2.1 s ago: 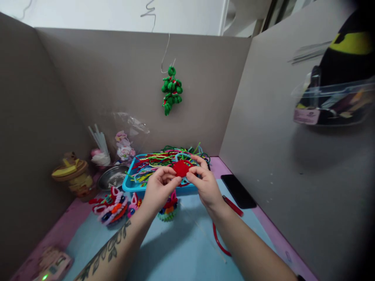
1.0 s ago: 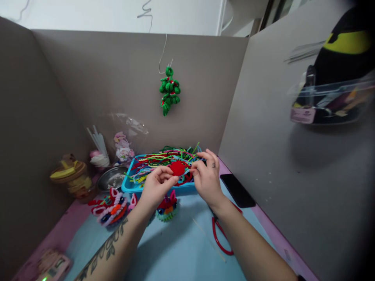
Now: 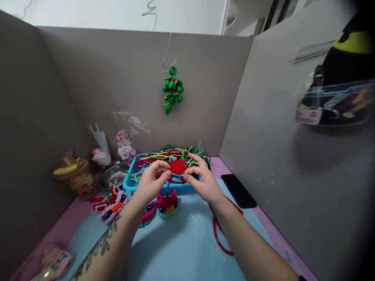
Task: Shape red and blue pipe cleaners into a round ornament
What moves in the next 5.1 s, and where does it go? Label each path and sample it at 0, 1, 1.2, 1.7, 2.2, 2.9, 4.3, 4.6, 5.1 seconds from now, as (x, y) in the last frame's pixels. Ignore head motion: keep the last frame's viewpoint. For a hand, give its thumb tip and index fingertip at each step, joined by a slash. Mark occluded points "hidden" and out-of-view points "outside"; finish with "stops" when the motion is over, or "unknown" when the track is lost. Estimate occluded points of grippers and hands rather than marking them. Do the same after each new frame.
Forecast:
red pipe cleaner ornament with light blue strand: (178, 167) (179, 164) (179, 164) (181, 167) (182, 166) (181, 165) (181, 161) (182, 194) (175, 212)
left hand: (172, 172)/(169, 170) (181, 177)/(180, 179) (178, 176)/(176, 183) (178, 176)/(177, 181) (178, 175)/(177, 179) (174, 171)/(175, 174) (179, 175)/(167, 173) (184, 201)/(174, 199) (177, 224)/(167, 222)
right hand: (185, 175)/(185, 178) (183, 174)/(181, 176) (183, 175)/(181, 178) (189, 173)/(188, 176) (186, 173)/(187, 177) (185, 174)/(185, 178) (241, 195)/(235, 186) (256, 203)/(249, 188) (254, 206)/(247, 194)

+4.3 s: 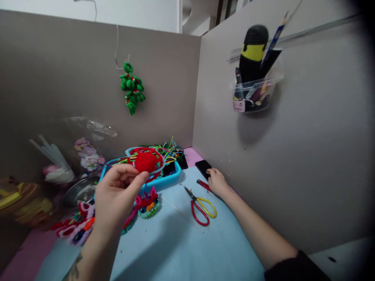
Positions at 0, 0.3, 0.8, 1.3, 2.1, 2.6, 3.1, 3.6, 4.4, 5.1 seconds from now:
red pipe cleaner ornament with light blue strand: (147, 162) (156, 192) (153, 211) (152, 210) (166, 222) (162, 221) (162, 221) (159, 220) (166, 223) (165, 223)
left hand: (146, 176)/(135, 176) (158, 198)/(149, 199) (156, 220)/(147, 222) (153, 218)/(145, 223) (161, 228)/(154, 231) (158, 224)/(151, 229) (159, 224)/(152, 230) (156, 222)/(150, 230) (160, 225)/(155, 231) (160, 225)/(154, 231)
right hand: (211, 178)/(207, 171) (222, 181)/(216, 170) (221, 184)/(216, 175) (209, 186)/(203, 183) (178, 205)/(180, 199) (182, 201)/(181, 200) (177, 216)/(183, 222) (177, 219)/(179, 223) stops

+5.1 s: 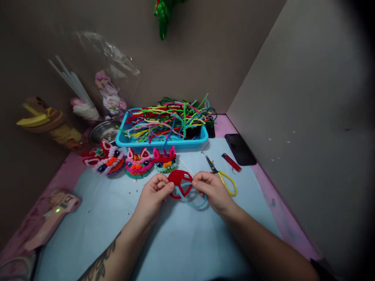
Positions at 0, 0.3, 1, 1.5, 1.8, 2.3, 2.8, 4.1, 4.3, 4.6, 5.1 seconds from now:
right hand: (192, 182)/(195, 186) (192, 182)/(195, 186) (192, 181)/(194, 186) (192, 181)/(195, 185) (193, 181)/(195, 185) (193, 180)/(195, 185) (194, 180)/(196, 184) (188, 190)/(183, 187) (189, 193)/(184, 182) (188, 193)/(184, 183) (188, 194)/(183, 187)

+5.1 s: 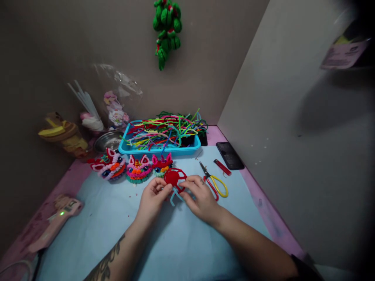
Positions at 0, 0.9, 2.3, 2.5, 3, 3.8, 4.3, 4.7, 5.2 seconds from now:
red pipe cleaner ornament with light blue strand: (173, 180) (175, 181) (161, 207) (163, 207) (163, 209) (166, 209) (165, 212) (164, 210) (155, 207)
left hand: (172, 186)/(166, 188) (172, 184)/(165, 186) (160, 221)/(152, 217) (165, 221)/(155, 216) (166, 221)/(157, 216) (166, 224)/(164, 202) (169, 225)/(164, 201) (164, 222)/(160, 201) (155, 218)/(150, 198)
right hand: (183, 193)/(179, 187) (189, 184)/(186, 185) (172, 217)/(168, 217) (176, 211)/(172, 208) (173, 214)/(169, 208) (175, 210)/(174, 211) (173, 214)/(173, 216) (175, 211)/(175, 207) (181, 207)/(181, 199)

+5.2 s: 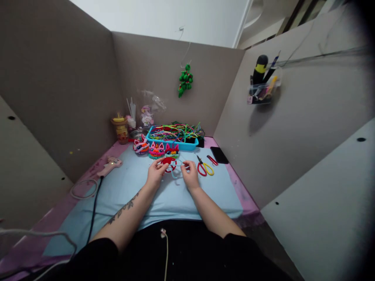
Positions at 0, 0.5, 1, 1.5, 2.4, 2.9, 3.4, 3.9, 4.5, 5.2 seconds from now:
left hand: (169, 164)/(165, 159) (171, 166)/(168, 160) (168, 165)/(164, 159) (167, 164)/(163, 158) (173, 169)/(171, 161) (174, 171)/(172, 161) (174, 170)/(173, 162) (171, 169)/(169, 160) (174, 173)/(172, 159) (167, 173)/(170, 164)
right hand: (182, 166)/(183, 163) (180, 168)/(178, 165) (175, 171)/(177, 168) (172, 179)/(165, 180) (180, 169)/(178, 167) (179, 168)/(178, 168) (178, 169)/(176, 169) (180, 168)/(178, 169) (181, 168)/(176, 168) (177, 171)/(174, 169)

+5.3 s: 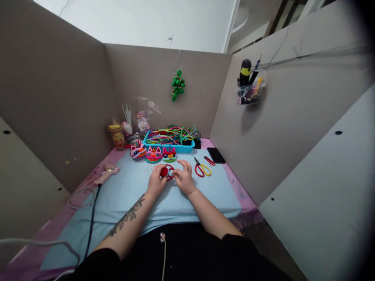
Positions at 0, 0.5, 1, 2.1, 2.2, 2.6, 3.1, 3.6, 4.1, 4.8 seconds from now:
red pipe cleaner ornament with light blue strand: (166, 172) (165, 172) (168, 171) (167, 169) (167, 169) (168, 170) (167, 169) (169, 169) (169, 169) (173, 167)
left hand: (164, 178)/(167, 168) (160, 178)/(166, 169) (168, 176)/(168, 167) (167, 173)/(168, 170) (167, 173)/(168, 170) (167, 174)/(169, 172) (167, 174)/(169, 174) (168, 173)/(170, 171) (171, 177)/(174, 177) (162, 169)/(162, 166)
right hand: (175, 174)/(172, 174) (188, 167)/(186, 166) (175, 172)/(175, 171) (173, 175)/(171, 172) (173, 175)/(171, 171) (174, 175)/(170, 171) (176, 175)/(170, 174) (177, 174)/(171, 173) (176, 174)/(172, 173) (179, 167)/(181, 169)

